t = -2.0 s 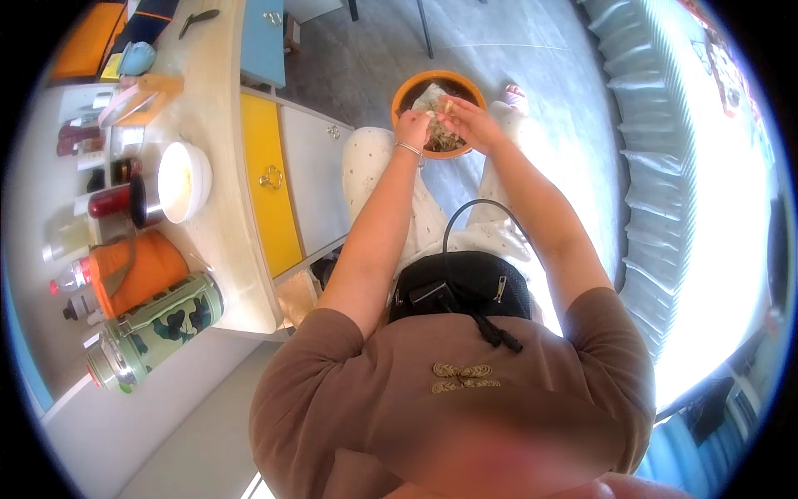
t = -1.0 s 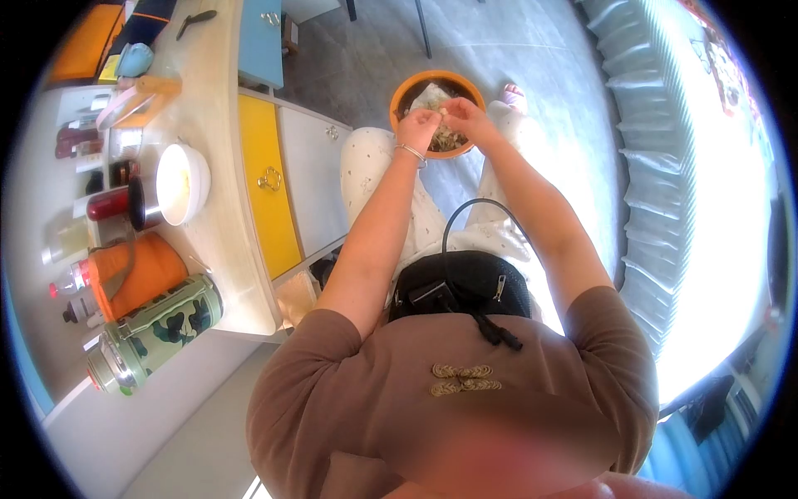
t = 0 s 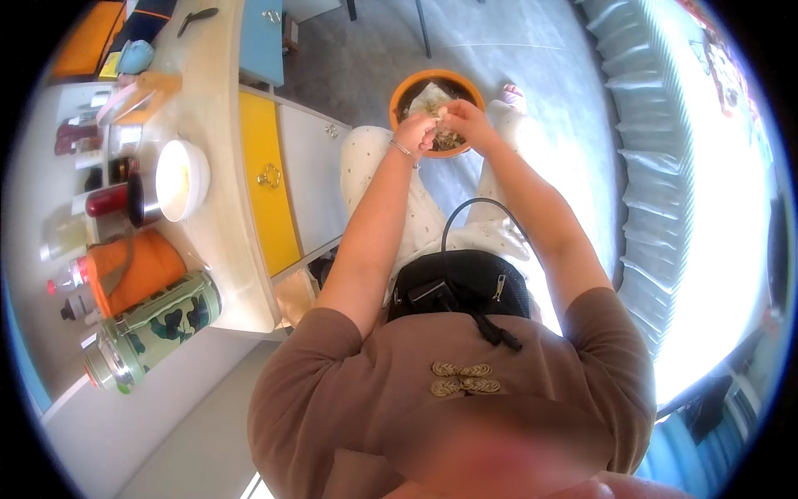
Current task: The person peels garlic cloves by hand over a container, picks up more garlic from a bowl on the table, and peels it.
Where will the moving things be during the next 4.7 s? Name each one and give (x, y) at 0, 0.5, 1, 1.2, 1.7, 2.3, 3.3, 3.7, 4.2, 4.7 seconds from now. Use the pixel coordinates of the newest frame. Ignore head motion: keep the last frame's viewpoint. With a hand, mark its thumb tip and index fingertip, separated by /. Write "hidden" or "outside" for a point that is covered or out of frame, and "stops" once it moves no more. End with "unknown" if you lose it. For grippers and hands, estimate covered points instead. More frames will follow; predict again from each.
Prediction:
left hand: (435, 122)/(430, 125) (431, 115)/(430, 122) (437, 119)/(434, 121) (435, 121)/(432, 124) (429, 115)/(428, 123) (436, 115)/(434, 116) (447, 123)/(436, 121) (436, 115)/(431, 117) (420, 113)/(421, 115) (439, 113)/(434, 115)

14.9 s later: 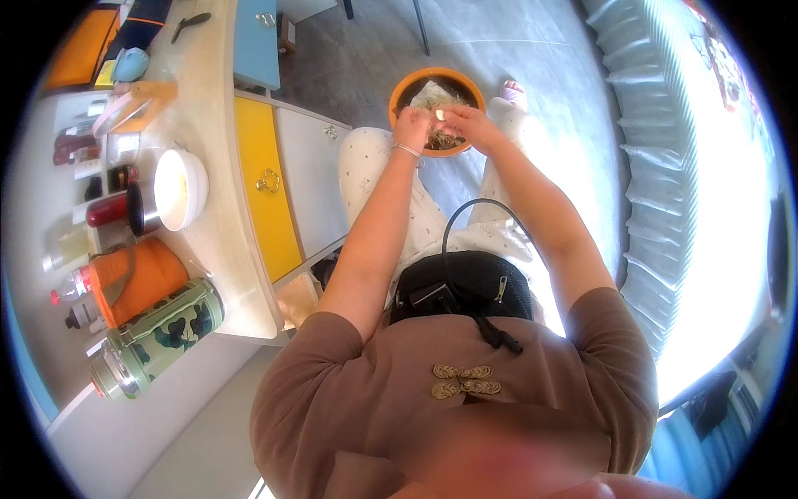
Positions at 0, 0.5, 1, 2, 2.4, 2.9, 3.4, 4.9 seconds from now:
left hand: (430, 113)/(428, 118) (439, 119)/(435, 115) (443, 124)/(438, 124) (440, 121)/(438, 122) (443, 122)/(439, 124) (441, 122)/(438, 123) (439, 117)/(438, 120) (428, 115)/(430, 117)

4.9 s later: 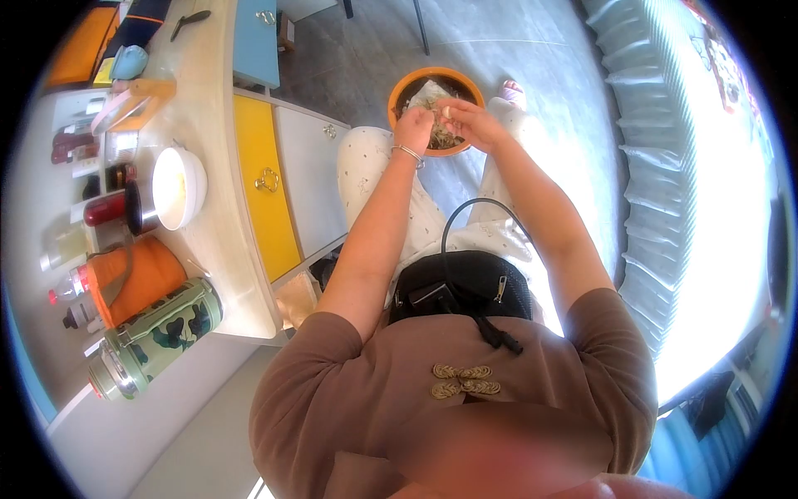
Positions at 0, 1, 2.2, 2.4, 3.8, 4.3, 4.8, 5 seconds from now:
left hand: (428, 114)/(430, 116) (441, 111)/(439, 113) (444, 108)/(442, 113) (442, 107)/(440, 113) (429, 101)/(431, 115) (435, 103)/(441, 123) (443, 111)/(446, 120) (443, 112)/(444, 123)

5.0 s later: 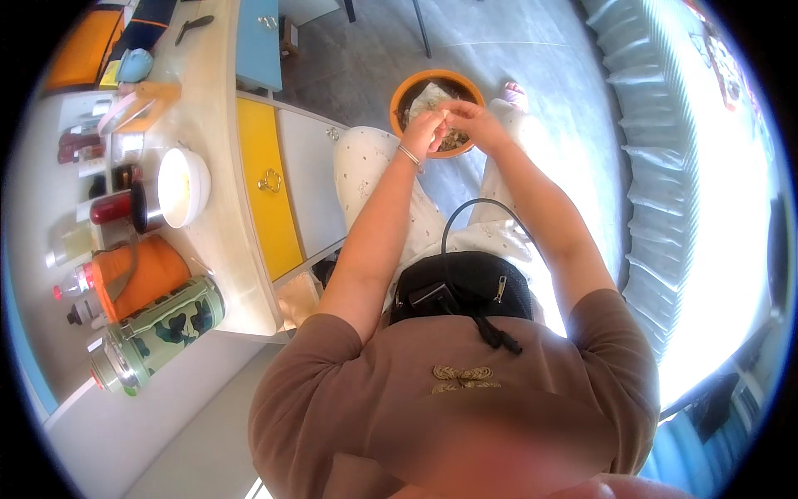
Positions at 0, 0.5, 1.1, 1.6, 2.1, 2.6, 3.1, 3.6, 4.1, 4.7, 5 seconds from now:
right hand: (447, 117)/(440, 108) (448, 118)/(440, 111) (449, 112)/(439, 106) (452, 108)/(442, 102) (456, 104)/(441, 100) (456, 103)/(448, 108) (446, 113)/(446, 114) stops

